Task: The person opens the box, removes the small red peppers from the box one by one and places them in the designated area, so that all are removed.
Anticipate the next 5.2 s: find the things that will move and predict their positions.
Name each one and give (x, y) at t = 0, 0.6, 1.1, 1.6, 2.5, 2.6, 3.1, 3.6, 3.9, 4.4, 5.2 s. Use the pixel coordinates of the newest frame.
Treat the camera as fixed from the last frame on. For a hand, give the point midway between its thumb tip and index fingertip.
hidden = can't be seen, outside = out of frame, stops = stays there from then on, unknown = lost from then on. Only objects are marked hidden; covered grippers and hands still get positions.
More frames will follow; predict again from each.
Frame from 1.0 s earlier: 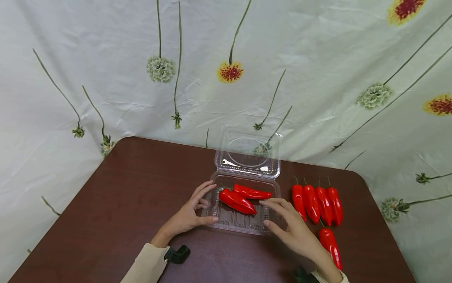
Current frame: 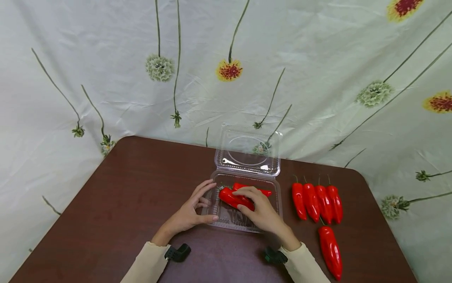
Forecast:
small red pepper: (236, 200) (233, 208) (234, 208) (240, 204) (254, 199) (255, 199) (270, 202) (288, 211) (293, 222) (302, 239) (307, 250)
right hand: (226, 201) (223, 206) (222, 205) (227, 197) (240, 190) (242, 190) (256, 194) (273, 202) (279, 212) (286, 229) (291, 239)

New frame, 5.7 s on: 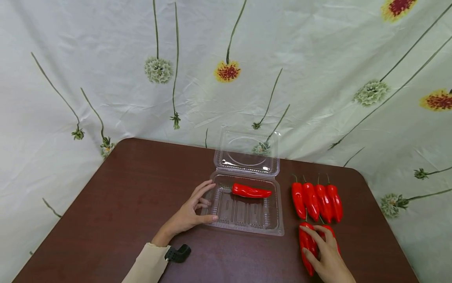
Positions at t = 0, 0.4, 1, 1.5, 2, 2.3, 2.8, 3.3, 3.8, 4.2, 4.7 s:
small red pepper: (307, 247) (310, 246) (316, 251) stops
small red pepper: (250, 192) (250, 192) (250, 192) (250, 192) (250, 192) (250, 192) (250, 191) (249, 195) (246, 199) (248, 205) (249, 205)
right hand: (291, 237) (294, 234) (290, 218) (277, 199) (261, 192) (250, 188) (238, 192) (239, 196) (236, 199) (234, 204) (234, 203)

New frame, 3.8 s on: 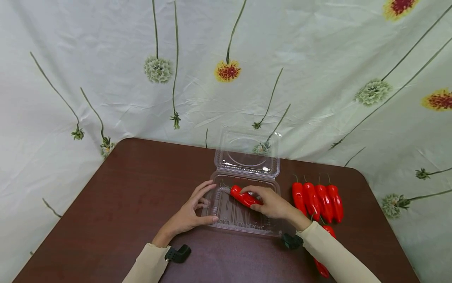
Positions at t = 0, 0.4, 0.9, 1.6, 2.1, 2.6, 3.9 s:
small red pepper: (246, 200) (249, 205) (250, 206) (270, 194) (305, 206) (332, 225) hidden
right hand: (236, 200) (234, 204) (234, 203) (256, 190) (291, 201) (317, 215) unknown

